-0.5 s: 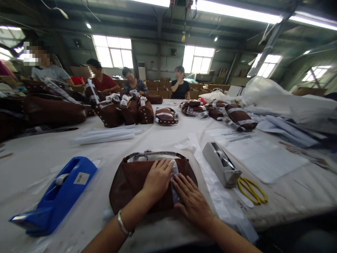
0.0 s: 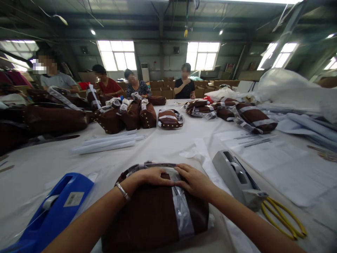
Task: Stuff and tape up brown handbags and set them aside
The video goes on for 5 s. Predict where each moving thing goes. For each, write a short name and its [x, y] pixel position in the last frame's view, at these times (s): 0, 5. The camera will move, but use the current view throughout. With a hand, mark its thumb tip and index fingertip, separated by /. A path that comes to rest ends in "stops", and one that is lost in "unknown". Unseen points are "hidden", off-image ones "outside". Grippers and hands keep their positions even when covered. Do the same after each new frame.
left hand: [174, 184]/[169, 182] [58, 95]/[62, 98]

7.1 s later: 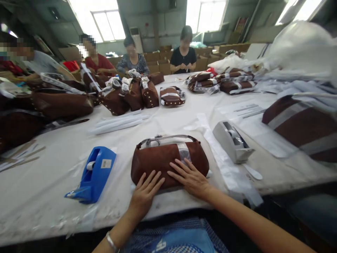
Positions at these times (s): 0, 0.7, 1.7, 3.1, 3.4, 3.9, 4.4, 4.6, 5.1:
brown handbag with paper bands: [170, 164] [166, 163] [158, 159] [147, 149] [143, 142] [170, 162] [173, 168] stops
white tissue paper strip: [224, 160] [224, 160] [225, 165] [191, 162] [168, 172] [165, 156] [164, 142] stops
left hand: [151, 186]/[164, 178] [149, 187]/[162, 177] [150, 181]/[157, 171] [139, 173]/[130, 165] [133, 167]/[123, 159] [158, 186]/[166, 179] [162, 194]/[170, 188] stops
right hand: [182, 177]/[167, 171] [184, 186]/[188, 184] [239, 176]/[237, 167] [179, 176]/[184, 160] [158, 177]/[159, 159] [173, 205]/[165, 199] [169, 145]/[164, 144] [167, 145]/[162, 144] [167, 147]/[166, 148]

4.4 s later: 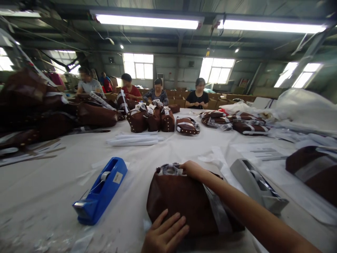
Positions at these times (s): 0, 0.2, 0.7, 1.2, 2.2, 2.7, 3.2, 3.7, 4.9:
white tissue paper strip: [176, 169] [173, 168] [173, 169] [167, 168] [168, 174] [166, 191] [172, 192] [171, 193] [174, 195]
left hand: [179, 234]/[189, 228] [178, 233]/[188, 228] [178, 233]/[188, 227] [180, 233]/[189, 228] [180, 234]/[189, 228] [179, 232]/[189, 225] [172, 227]/[180, 221] [175, 230]/[184, 219] [174, 229]/[186, 219]
right hand: [184, 172]/[179, 171] [182, 172]/[176, 170] [183, 175]/[180, 175] [166, 161]/[164, 162] [162, 176]/[164, 175] [175, 205]/[171, 205] [183, 213]/[175, 215] [178, 203]/[172, 196] outside

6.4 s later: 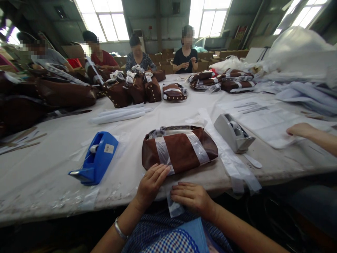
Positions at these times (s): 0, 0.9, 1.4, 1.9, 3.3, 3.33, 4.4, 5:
piece of clear tape: hidden hidden hidden hidden hidden hidden [258, 155] [189, 177]
left hand: [163, 176]/[170, 168] [162, 182]/[166, 173] [164, 174]/[160, 162] [162, 173]/[161, 161] [162, 173]/[168, 163] [162, 173]/[168, 163] [163, 171]/[168, 163] [161, 166]/[163, 160]
right hand: [178, 200]/[171, 198] [172, 167]/[164, 165] [170, 166]/[166, 164] [169, 164]/[166, 163] [245, 128]/[243, 134] [245, 128]/[242, 134] [262, 155]/[260, 155] [200, 182]/[190, 182]

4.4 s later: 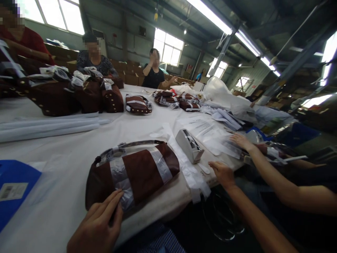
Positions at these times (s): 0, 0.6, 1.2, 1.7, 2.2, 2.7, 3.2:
brown handbag with paper bands: [134, 174] [135, 175] [131, 177] [134, 174] [137, 174] [141, 172] [140, 176]
white tissue paper strip: [121, 181] [119, 182] [115, 178] [118, 180] [116, 182] [120, 184] [111, 195]
piece of clear tape: [206, 164] [152, 210] [117, 194] [118, 183] [119, 193] hidden hidden
left hand: [118, 209]/[126, 193] [116, 201]/[120, 191] [114, 202]/[117, 196] [116, 203]/[117, 200] [115, 205]/[116, 194] [104, 200]/[103, 186] [82, 203]/[64, 182]
right hand: [209, 164]/[208, 163] [164, 213]/[152, 218] [119, 194]/[123, 191] [119, 183]/[123, 169] [126, 190]/[116, 179] [163, 153]/[164, 143] [176, 160]/[179, 145]

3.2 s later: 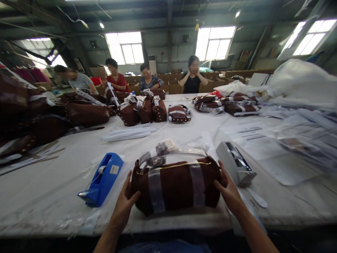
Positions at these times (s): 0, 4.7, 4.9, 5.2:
brown handbag with paper bands: [176, 183] hidden [219, 116] [219, 116]
brown studded handbag: [160, 110] [169, 162] [174, 173] [169, 179]
left hand: [141, 189]/[134, 171] [163, 190]/[166, 185] [161, 189]/[166, 185] [158, 191]/[166, 187]

